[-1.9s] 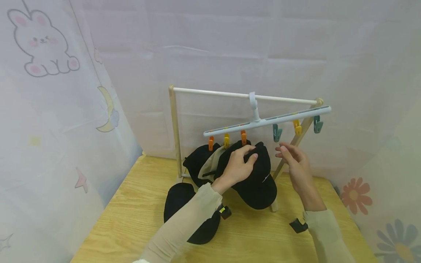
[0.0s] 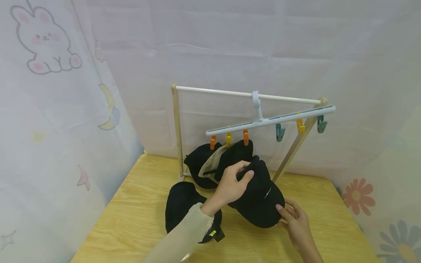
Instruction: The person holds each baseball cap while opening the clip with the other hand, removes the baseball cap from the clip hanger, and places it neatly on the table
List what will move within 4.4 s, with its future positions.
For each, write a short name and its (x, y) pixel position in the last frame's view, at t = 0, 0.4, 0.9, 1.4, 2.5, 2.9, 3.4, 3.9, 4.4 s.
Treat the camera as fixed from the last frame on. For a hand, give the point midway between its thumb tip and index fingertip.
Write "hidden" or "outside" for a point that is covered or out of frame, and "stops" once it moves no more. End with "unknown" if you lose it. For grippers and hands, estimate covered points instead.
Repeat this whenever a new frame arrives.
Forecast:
black baseball cap with white logo: (259, 196) (257, 201) (254, 206) (248, 212) (227, 218) (219, 215) (213, 211) (209, 208) (206, 207)
left hand: (260, 169) (258, 177) (255, 182) (246, 189) (221, 198) (214, 194) (206, 188) (201, 183) (198, 183)
right hand: (283, 203) (283, 206) (280, 209) (275, 211) (257, 214) (251, 211) (245, 207) (240, 203) (237, 203)

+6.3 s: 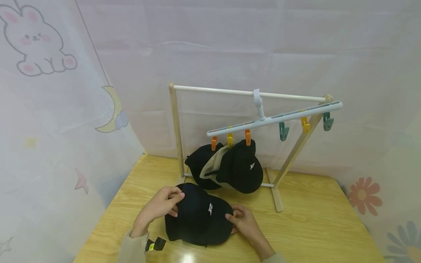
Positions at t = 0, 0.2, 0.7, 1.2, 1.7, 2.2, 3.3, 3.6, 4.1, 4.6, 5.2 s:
left hand: (188, 199) (188, 199) (185, 202) (182, 204) (182, 196) (195, 189) (212, 172) (216, 167) (223, 163) (228, 159) unknown
right hand: (231, 213) (230, 213) (230, 214) (232, 216) (236, 212) (242, 205) (256, 177) (257, 169) (260, 157) (260, 148) unknown

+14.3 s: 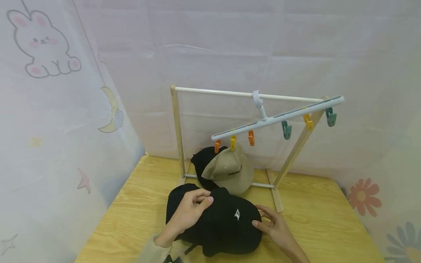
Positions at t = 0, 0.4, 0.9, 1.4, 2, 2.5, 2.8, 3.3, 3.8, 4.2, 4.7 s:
black baseball cap with white emblem: (228, 221) (222, 221) (218, 218) (216, 216) (212, 214) stops
left hand: (218, 198) (214, 199) (211, 198) (207, 195) (202, 194) (199, 197) (198, 201) (197, 202) (197, 195) (200, 191) (205, 184)
right hand: (259, 215) (253, 214) (250, 211) (248, 210) (245, 207) (242, 209) (242, 210) (243, 212) (246, 205) (245, 199) (246, 186)

